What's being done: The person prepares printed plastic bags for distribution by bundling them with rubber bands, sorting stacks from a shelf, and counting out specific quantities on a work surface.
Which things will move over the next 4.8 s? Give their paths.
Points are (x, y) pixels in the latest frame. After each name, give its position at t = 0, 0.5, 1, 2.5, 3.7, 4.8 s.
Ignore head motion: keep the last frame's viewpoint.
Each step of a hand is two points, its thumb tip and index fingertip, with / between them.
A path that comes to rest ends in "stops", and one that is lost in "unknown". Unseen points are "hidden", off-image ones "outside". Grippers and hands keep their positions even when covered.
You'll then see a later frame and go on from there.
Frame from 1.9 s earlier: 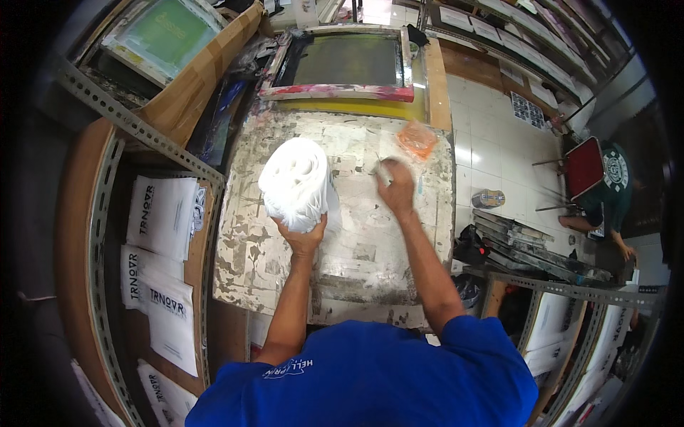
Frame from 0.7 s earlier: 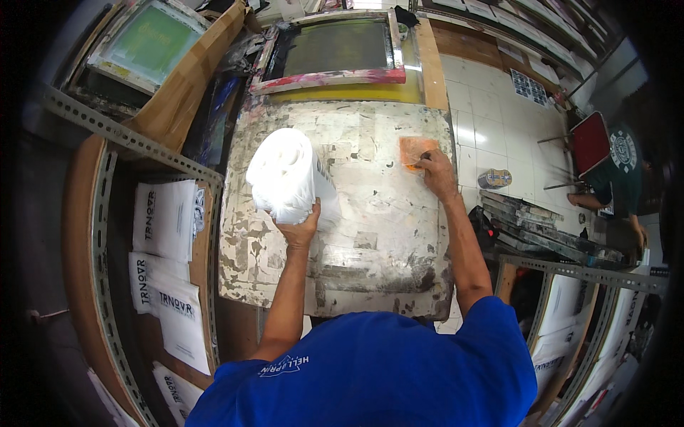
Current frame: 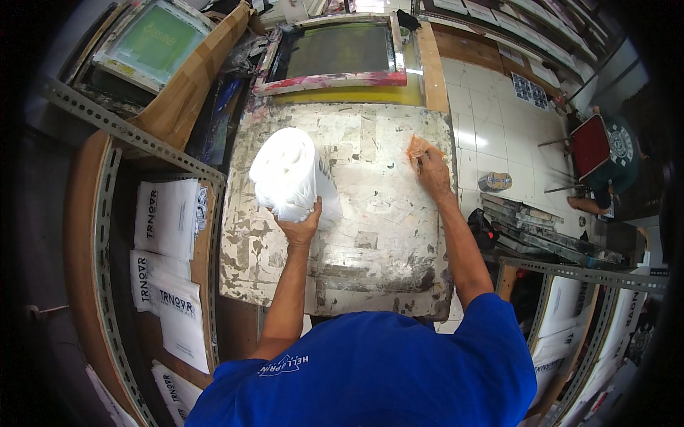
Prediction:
rolled bundle of white plastic bags: (289, 174) (292, 172) (299, 192) (320, 232) (317, 231) (304, 236)
left hand: (319, 200)/(297, 188) (317, 198)/(287, 183) (310, 220)/(288, 205) (314, 264)/(304, 235) (316, 268)/(277, 214) (320, 261)/(286, 224)
right hand: (420, 162)/(420, 155) (424, 162)/(422, 156) (412, 208)/(412, 205) (389, 210)/(388, 208) (277, 210)/(271, 207) (274, 226)/(251, 220)

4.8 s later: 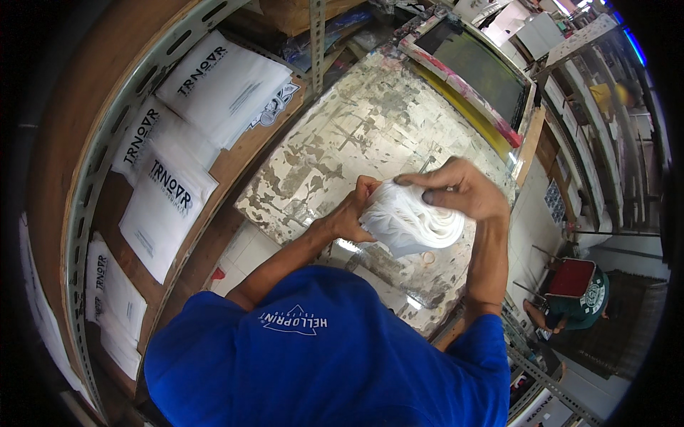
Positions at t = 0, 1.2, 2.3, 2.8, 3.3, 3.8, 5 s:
rolled bundle of white plastic bags: (411, 218) (408, 218) (409, 214) (409, 214) (416, 212) (398, 214) (383, 154)
left hand: (382, 239)/(376, 187) (377, 239)/(376, 192) (394, 226)/(387, 184) (391, 227)/(388, 186) (388, 225)/(387, 172) (375, 191)/(388, 189) (379, 197)/(334, 137)
right hand: (421, 201)/(401, 178) (430, 231)/(453, 206) (405, 314)/(402, 266) (416, 286)/(410, 265) (444, 248)/(469, 210) (461, 232)/(460, 194) (352, 195)/(425, 165)

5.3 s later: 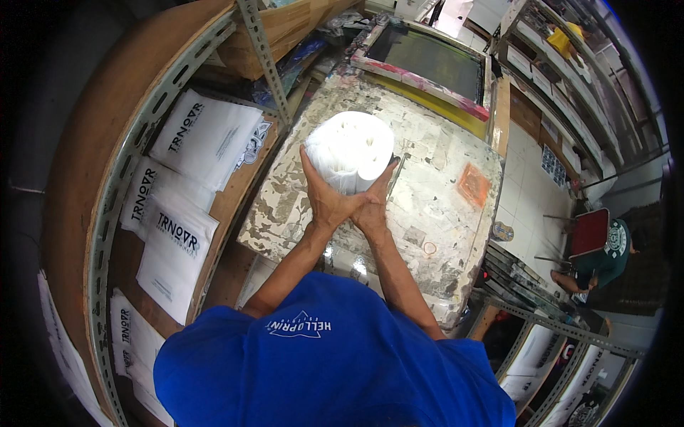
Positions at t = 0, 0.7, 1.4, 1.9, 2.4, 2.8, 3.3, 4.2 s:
rolled bundle of white plastic bags: (349, 152) (350, 148) (345, 153) (342, 152) (349, 155) (363, 159) stops
left hand: (376, 194)/(304, 149) (368, 176)/(308, 148) (373, 199)/(303, 143) (363, 182)/(314, 142) (361, 189)/(312, 148) (368, 190)/(315, 142) (370, 191)/(314, 142) (371, 190)/(324, 155)
right hand: (336, 193)/(393, 160) (342, 201)/(390, 160) (344, 192)/(369, 144) (354, 199)/(385, 150) (438, 250)/(439, 246) (413, 117)/(410, 110) (328, 136)/(321, 132) (333, 92)/(340, 104)

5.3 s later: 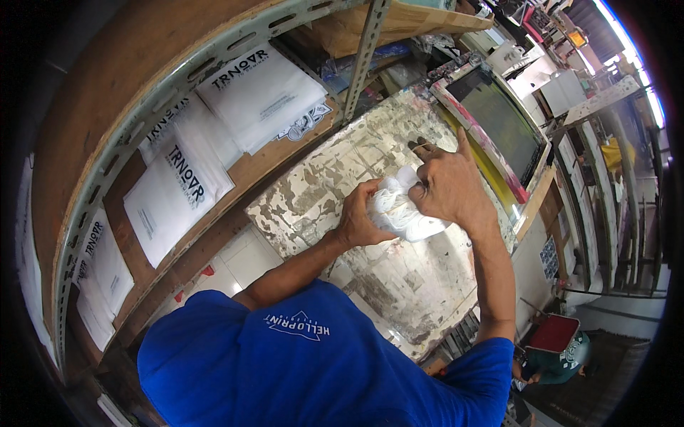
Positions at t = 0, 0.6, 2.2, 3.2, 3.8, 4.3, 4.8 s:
rolled bundle of white plastic bags: (406, 207) (413, 204) (413, 196) (359, 187) (315, 225) (111, 32) (174, 16)
yellow rubber band: hidden hidden hidden (381, 215) (350, 330) (125, 68) (148, 14)
yellow rubber band: hidden (421, 216) hidden (346, 149) (247, 251) hidden hidden
left hand: (399, 231)/(381, 182) (403, 228)/(380, 176) (407, 224)/(384, 176) (329, 172)/(338, 161) (235, 260)/(266, 205) unknown
right hand: (419, 189)/(428, 179) (444, 257)/(452, 235) (446, 244)/(438, 226) (423, 291)/(430, 287) (426, 283)/(433, 280) stops

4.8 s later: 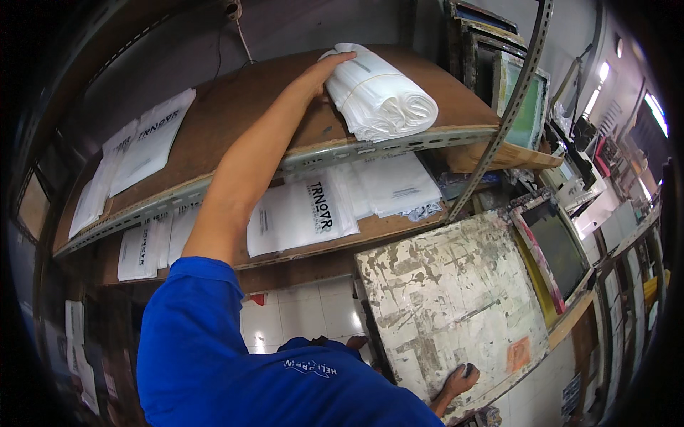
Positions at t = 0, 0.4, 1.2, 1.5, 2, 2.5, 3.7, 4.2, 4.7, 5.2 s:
flat stack of white TRNOVR bags: (91, 201) (91, 201) (91, 201) (91, 201) (91, 201) (91, 201) (125, 193) (118, 189) (109, 193) (116, 187)
left hand: (356, 54)/(346, 63) (399, 123)/(385, 87) outside outside (85, 402)/(94, 397) (70, 229)/(71, 223) (95, 196)/(102, 176) (86, 170)/(94, 166) (78, 181)/(88, 179) (89, 186)/(92, 178)
right hand: (464, 367)/(470, 366) (466, 363)/(471, 363) (457, 340)/(461, 338) (370, 310)/(379, 305) (187, 266)/(185, 252) (169, 285)/(168, 269) (142, 298)/(151, 280) (131, 318)/(141, 305) (137, 321)/(145, 311) (144, 325)/(148, 317)

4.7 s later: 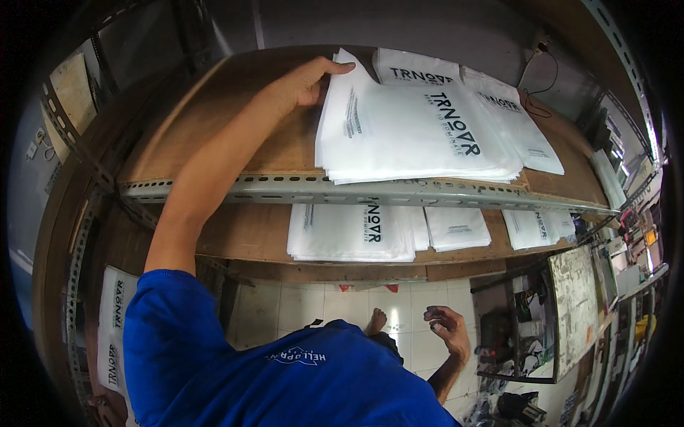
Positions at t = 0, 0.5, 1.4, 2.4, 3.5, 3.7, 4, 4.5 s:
flat stack of white TRNOVR bags: (411, 128) (415, 125) (427, 254) (544, 315) (555, 320) (566, 318) (587, 313) (585, 317)
left hand: (356, 67)/(355, 79) (359, 91)/(348, 80) (587, 251)/(584, 216) (559, 287)/(561, 283) (559, 296)/(559, 287) (568, 293)/(569, 288) (585, 289)/(585, 283) (582, 286)/(586, 285)
right hand: (430, 326)/(430, 310) (413, 330)/(413, 317) (483, 275)/(447, 257) (545, 350)/(547, 348) (562, 338)/(566, 345) (572, 338)/(576, 342) (581, 338)/(587, 346) (581, 339)/(584, 346)

